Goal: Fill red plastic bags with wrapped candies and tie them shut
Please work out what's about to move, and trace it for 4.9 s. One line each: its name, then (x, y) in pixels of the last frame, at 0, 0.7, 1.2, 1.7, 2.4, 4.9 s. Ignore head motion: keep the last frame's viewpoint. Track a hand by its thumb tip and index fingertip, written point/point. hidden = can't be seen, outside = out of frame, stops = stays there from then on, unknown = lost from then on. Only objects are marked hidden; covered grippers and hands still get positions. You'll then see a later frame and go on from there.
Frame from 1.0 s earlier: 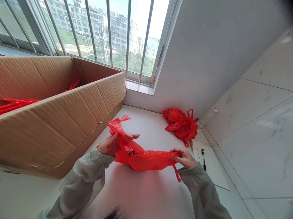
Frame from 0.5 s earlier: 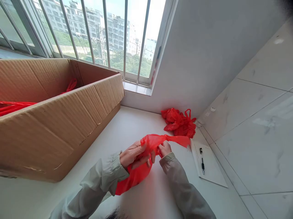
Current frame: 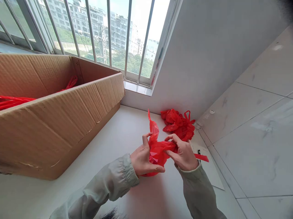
red plastic bag of candies: (157, 156) (146, 153) (154, 152) (150, 152) (159, 165) (148, 174)
right hand: (166, 151)/(164, 144) (178, 136)/(175, 138) (161, 145)/(158, 144) unknown

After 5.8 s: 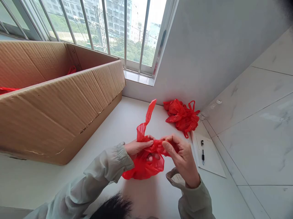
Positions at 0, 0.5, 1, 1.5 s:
red plastic bag of candies: (146, 162) (155, 168) (149, 161) (147, 158)
left hand: (158, 141)/(154, 144) (152, 170)/(151, 159) (154, 142)/(152, 149) (142, 151)/(135, 152)
right hand: (162, 143)/(163, 152) (163, 148)/(155, 137) (153, 147)/(149, 144) (162, 146)/(157, 147)

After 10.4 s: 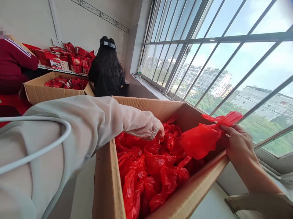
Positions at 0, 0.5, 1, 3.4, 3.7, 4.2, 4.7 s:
red plastic bag of candies: (201, 139) (198, 139) (193, 146) outside outside outside outside
right hand: (220, 127)/(224, 127) (218, 122)/(216, 123) (203, 127)/(203, 125) unknown

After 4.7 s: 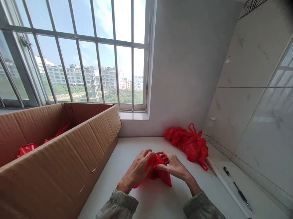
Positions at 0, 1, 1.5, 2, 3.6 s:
red plastic bag of candies: (156, 170) (151, 172) (151, 165) (159, 171) (154, 162)
left hand: (151, 166)/(157, 159) (144, 158)/(148, 159) (133, 143)/(131, 141) (139, 170)/(130, 177) (128, 155)/(133, 139)
right hand: (158, 166)/(155, 156) (154, 161)/(152, 155) (165, 146)/(167, 144) (186, 136)/(191, 136) (167, 182)/(160, 148)

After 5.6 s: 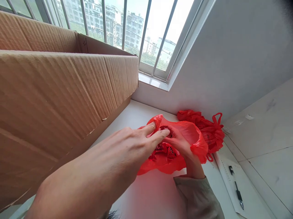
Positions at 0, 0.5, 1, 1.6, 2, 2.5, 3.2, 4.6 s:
red plastic bag of candies: (172, 146) (174, 148) (178, 144) stops
dark red wrapped candy: hidden (162, 137) (166, 136) (168, 134) (163, 136) (165, 134) (165, 136) (165, 132)
left hand: (149, 153)/(173, 140) (152, 147)/(156, 145) (201, 201)/(199, 203) (163, 140)/(156, 144) (156, 139)/(154, 144) (167, 138)/(163, 142) (167, 135)/(164, 139) (161, 143)/(163, 136)
right hand: (159, 136)/(158, 131) (163, 141)/(163, 134) (167, 136)/(166, 132) (170, 139)/(168, 132) (167, 137)/(165, 135) (168, 135)/(164, 133) (168, 131)/(167, 135) (171, 136)/(167, 134)

